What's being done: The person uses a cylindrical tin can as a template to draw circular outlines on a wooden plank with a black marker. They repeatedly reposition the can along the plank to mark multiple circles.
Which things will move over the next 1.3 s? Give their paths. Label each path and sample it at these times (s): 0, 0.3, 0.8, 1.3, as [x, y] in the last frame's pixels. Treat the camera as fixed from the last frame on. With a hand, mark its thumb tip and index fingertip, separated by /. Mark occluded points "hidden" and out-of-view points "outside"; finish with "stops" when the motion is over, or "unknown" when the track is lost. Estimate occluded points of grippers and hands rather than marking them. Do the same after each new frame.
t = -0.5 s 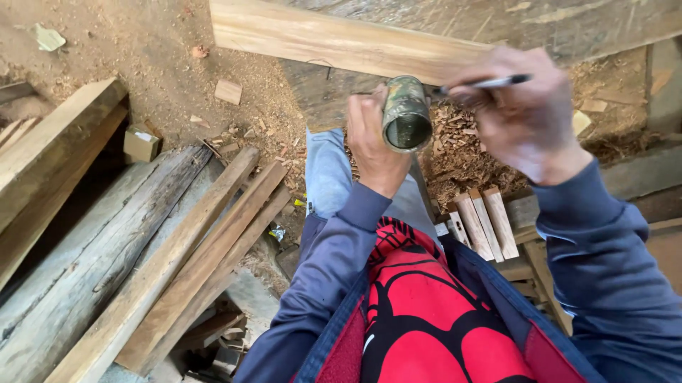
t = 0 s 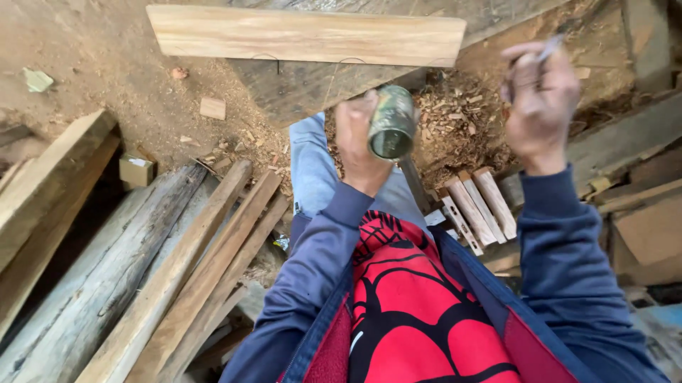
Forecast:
cylindrical tin can: [392, 122] [447, 184] [556, 272] [415, 316]
black marker: [545, 54] [560, 161] [576, 272] [422, 327]
light wooden plank with marked arcs: [307, 36] [307, 36] [324, 29] outside
left hand: [410, 113]/[372, 104] [443, 190]/[428, 158] [331, 86]/[330, 38] outside
right hand: [531, 55]/[508, 60] [428, 214]/[456, 156] [532, 272]/[553, 261] [400, 310]/[404, 320]

